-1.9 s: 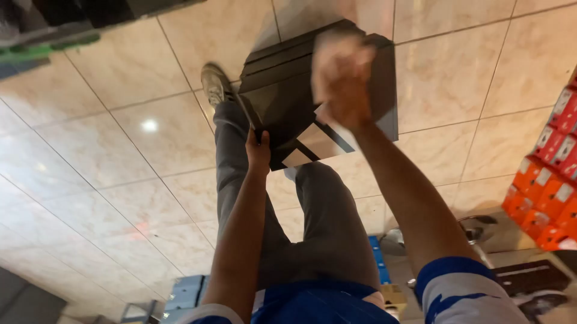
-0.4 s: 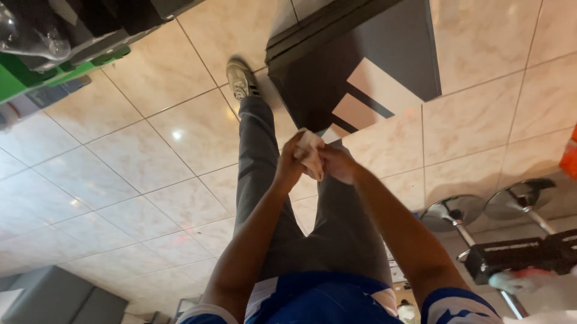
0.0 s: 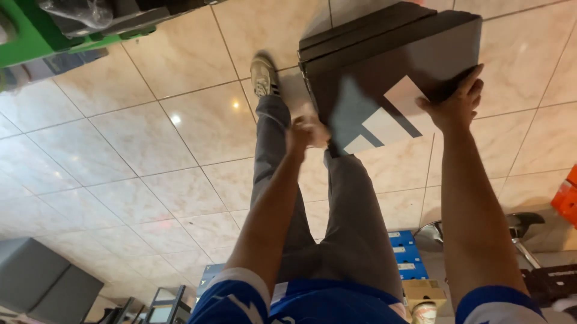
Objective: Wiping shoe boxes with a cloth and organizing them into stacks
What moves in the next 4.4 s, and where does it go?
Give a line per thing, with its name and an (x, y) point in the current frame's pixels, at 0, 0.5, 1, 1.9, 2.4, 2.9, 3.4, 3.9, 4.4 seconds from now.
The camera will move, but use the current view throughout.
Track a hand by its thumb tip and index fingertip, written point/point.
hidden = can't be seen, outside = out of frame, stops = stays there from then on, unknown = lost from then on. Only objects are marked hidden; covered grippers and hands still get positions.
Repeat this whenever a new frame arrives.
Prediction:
pale pink cloth: (311, 128) (316, 122) (286, 155) (450, 45) (412, 25) (442, 12) (356, 181) (512, 150) (506, 140)
black Adidas shoe box: (389, 90) (389, 93) (388, 112) (371, 90) (378, 84) (373, 78) (387, 113) (415, 126) (409, 113)
left hand: (308, 122)/(308, 117) (312, 121)/(320, 122) (294, 151)/(297, 147) (231, 31)/(265, 14) (250, 26)/(281, 19) (248, 35)/(279, 30) (251, 98)/(292, 107) (356, 140)/(328, 120) (336, 124)/(325, 118)
right hand: (425, 101)/(488, 63) (417, 109)/(482, 77) (485, 106)/(512, 81) (446, 60)/(478, 44) (390, 55)/(420, 33) (426, 16)/outside (379, 175)/(372, 177) (516, 147)/(515, 145) (506, 103)/(486, 109)

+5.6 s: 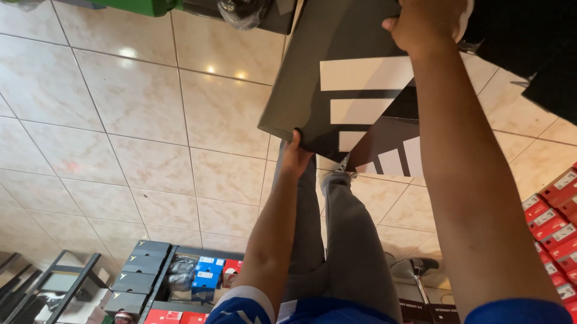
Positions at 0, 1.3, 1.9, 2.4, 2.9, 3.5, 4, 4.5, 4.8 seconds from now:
pale pink cloth: (464, 18) (371, 110) (369, 109) (401, 139) (348, 112) (343, 122) (343, 138) (359, 127) (390, 116)
black Adidas shoe box: (347, 76) (377, 28) (363, 50) hidden hidden hidden hidden (359, 107) (359, 107)
black Adidas shoe box: (392, 144) (392, 144) (392, 144) (392, 144) (371, 130) (365, 161) (372, 158) stops
left hand: (293, 133)/(300, 126) (319, 61)/(305, 44) (317, 60)/(304, 43) (321, 114)/(316, 108) (324, 129)/(317, 115) (326, 146)/(321, 131) (326, 138)/(319, 124) (327, 140)/(321, 126) (332, 141)/(327, 126)
right hand: (386, 19)/(410, 8) (400, 91)/(379, 88) (400, 93)/(389, 83) (416, 136)/(417, 127) (341, 127)/(359, 112) (347, 123)/(347, 125) (343, 156)/(341, 143) (357, 136)/(364, 131) (392, 110)/(395, 116)

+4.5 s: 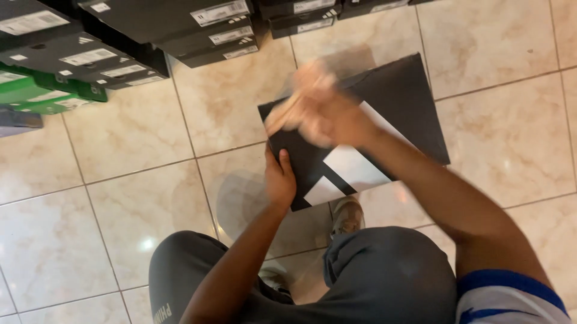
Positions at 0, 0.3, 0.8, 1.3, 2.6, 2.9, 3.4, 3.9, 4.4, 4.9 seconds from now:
pale pink cloth: (305, 101) (368, 73) (398, 60) (421, 68) (447, 127) (497, 134) (447, 117) (386, 195) (431, 146) (423, 221)
black Adidas shoe box: (356, 133) (357, 128) (348, 117) (355, 125) (382, 99) (394, 111) (368, 108) (362, 99) (328, 134) (319, 160)
left hand: (284, 152)/(270, 141) (286, 149)/(274, 134) (281, 141)/(268, 128) (283, 138)/(270, 125) (347, 163)/(325, 141) (366, 183)/(377, 157) (362, 202)/(376, 163) (379, 198)/(378, 156) (276, 181)/(263, 157) (256, 261)/(241, 200)
right hand: (318, 118)/(315, 100) (362, 61)/(376, 69) (395, 107)/(395, 72) (414, 84)/(432, 50) (447, 135)/(441, 116) (481, 141)/(476, 123) (440, 134)/(439, 125) (395, 190)/(389, 182) (444, 147)/(435, 153) (402, 220)/(385, 173)

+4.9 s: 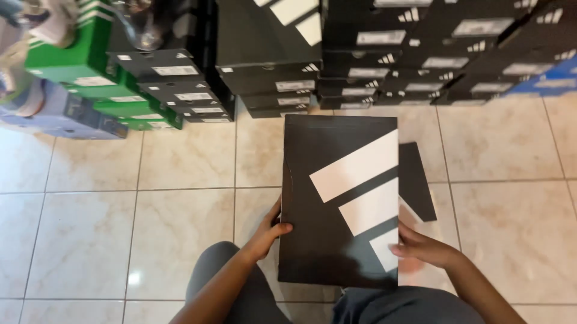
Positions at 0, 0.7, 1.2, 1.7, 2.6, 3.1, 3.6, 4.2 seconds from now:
pale pink cloth: (410, 257) (297, 142) (289, 132) (292, 91) (291, 66) (282, 67) (361, 119) (336, 157)
black Adidas shoe box: (340, 200) (202, 52) (219, 52) (209, 2) outside outside (259, 47) (259, 47)
black Adidas shoe box: (415, 180) (415, 180) (415, 180) (415, 180) (415, 180) (415, 180) (415, 180) (366, 150)
left hand: (289, 229)/(288, 193) (148, 102)/(167, 99) (153, 106)/(158, 92) (194, 84)/(152, 72) (215, 61)/(192, 56) (216, 60)/(196, 60) (291, 128)/(273, 126) (315, 143)/(305, 137)
right hand: (395, 248)/(386, 219) (300, 100)/(288, 105) (295, 106)/(297, 100) (274, 93)/(288, 78) (276, 63)/(296, 45) (272, 69)/(288, 53) (371, 111)/(376, 105) (349, 164)/(348, 165)

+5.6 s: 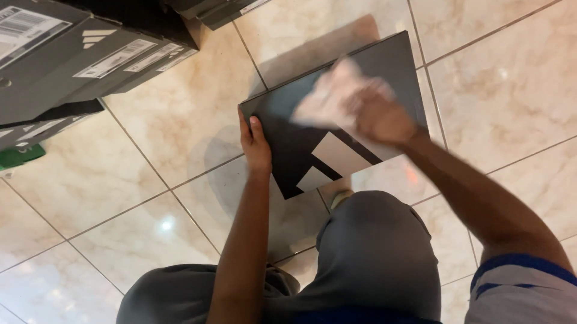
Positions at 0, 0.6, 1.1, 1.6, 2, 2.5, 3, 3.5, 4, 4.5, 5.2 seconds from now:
pale pink cloth: (335, 96) (389, 45) (437, 89) (449, 50) (438, 82) (411, 151) (456, 138) (424, 184) (484, 147) (443, 202) (373, 185)
black Adidas shoe box: (335, 117) (329, 128) (335, 108) (367, 129) (383, 122) (378, 114) (410, 119) (453, 119) (435, 115) (505, 177) (404, 162)
left hand: (253, 110)/(237, 100) (243, 118)/(229, 106) (246, 138)/(232, 129) (292, 154)/(275, 134) (307, 144)/(290, 120) (329, 154)/(306, 132) (370, 155)/(371, 129) (359, 131)/(355, 98) (356, 136)/(347, 94) (273, 130)/(313, 135) (264, 161)/(274, 171)
right hand: (349, 111)/(335, 93) (381, 95)/(387, 84) (449, 79)/(437, 72) (456, 61)/(451, 55) (429, 99)/(424, 94) (424, 146)/(414, 141) (472, 137)/(461, 126) (430, 176)/(414, 177) (499, 129)/(495, 122) (462, 194)/(447, 193) (398, 217)/(384, 214)

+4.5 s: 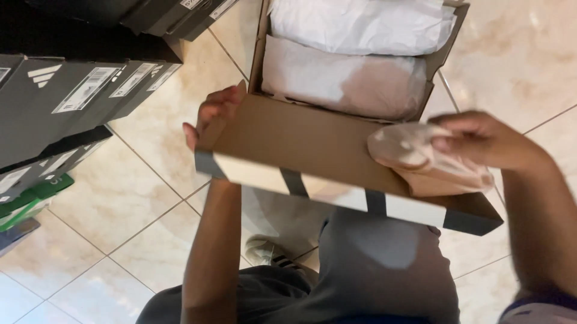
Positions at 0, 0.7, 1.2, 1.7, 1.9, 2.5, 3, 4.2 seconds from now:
pale pink cloth: (424, 157) (339, 157) (247, 160) (251, 144) (338, 166) (413, 89) (436, 103) hidden
black Adidas shoe box: (347, 108) (318, 118) (307, 123) (297, 123) (293, 137) (311, 51) (288, 87) hidden
left hand: (185, 126)/(235, 120) (198, 158)/(220, 166) (192, 154)/(211, 162) (188, 157)/(210, 167) (178, 168)/(210, 169) (234, 60)/(205, 46) (251, 150)/(238, 130) unknown
right hand: (441, 143)/(426, 146) (369, 185)/(359, 185) (306, 184)/(296, 192) (283, 158)/(272, 165) (369, 163)/(357, 164) (403, 44)/(406, 35) (417, 71)/(412, 65) unknown

